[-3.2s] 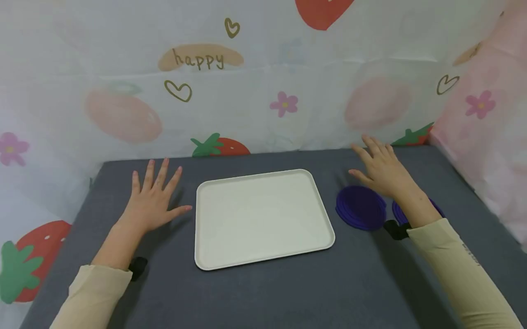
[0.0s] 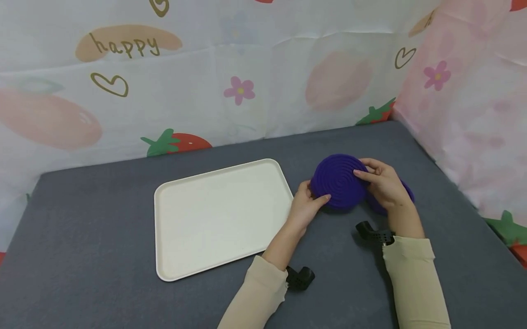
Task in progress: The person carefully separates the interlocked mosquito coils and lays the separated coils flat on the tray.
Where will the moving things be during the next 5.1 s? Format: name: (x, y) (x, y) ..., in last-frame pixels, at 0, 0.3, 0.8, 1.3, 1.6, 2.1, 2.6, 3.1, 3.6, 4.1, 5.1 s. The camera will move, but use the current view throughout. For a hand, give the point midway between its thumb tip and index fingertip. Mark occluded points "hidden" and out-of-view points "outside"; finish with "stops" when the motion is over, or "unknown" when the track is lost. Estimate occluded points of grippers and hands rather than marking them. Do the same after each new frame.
purple spiral mosquito coil: (339, 181) (326, 177) (287, 183) (248, 190) (230, 194) (232, 200) stops
purple spiral mosquito coil: (339, 181) (326, 177) (287, 183) (248, 190) (230, 194) (232, 200) stops
left hand: (317, 186) (309, 181) (269, 184) (229, 194) (214, 198) (220, 204) (220, 204) (221, 204) (220, 203) (216, 202) (221, 204)
right hand: (345, 168) (334, 166) (295, 179) (250, 188) (232, 191) (234, 195) stops

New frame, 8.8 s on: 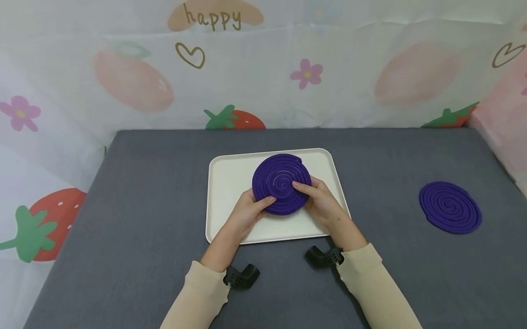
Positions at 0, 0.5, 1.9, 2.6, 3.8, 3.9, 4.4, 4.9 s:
left hand: (271, 190) (271, 189) (268, 184) (258, 179) stops
right hand: (287, 180) (286, 183) (294, 174) (300, 170) stops

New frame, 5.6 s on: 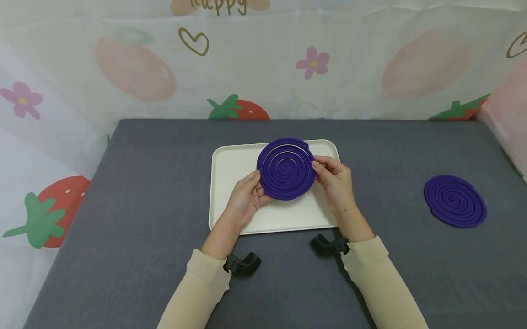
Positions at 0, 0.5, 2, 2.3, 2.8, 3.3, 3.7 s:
left hand: (262, 171) (270, 178) (275, 183) (276, 182) (276, 182) (273, 182) (270, 178)
right hand: (307, 161) (310, 160) (299, 170) stops

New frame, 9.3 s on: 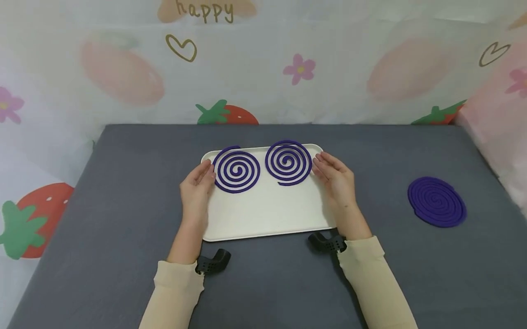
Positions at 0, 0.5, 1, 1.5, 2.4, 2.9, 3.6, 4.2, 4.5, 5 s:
purple interlocked mosquito coil pair: (436, 202) (436, 202) (436, 202) (436, 202) (436, 202) (442, 201) (442, 196) (423, 198) (416, 197) (395, 196)
left hand: (212, 167) (255, 172) (326, 185) (379, 192) (395, 193) (395, 192) (395, 191) (398, 194) (394, 193) (378, 194)
right hand: (314, 158) (360, 160) (407, 174) (446, 181) (465, 201) (459, 197) (460, 194) (431, 190) (419, 188) (395, 186)

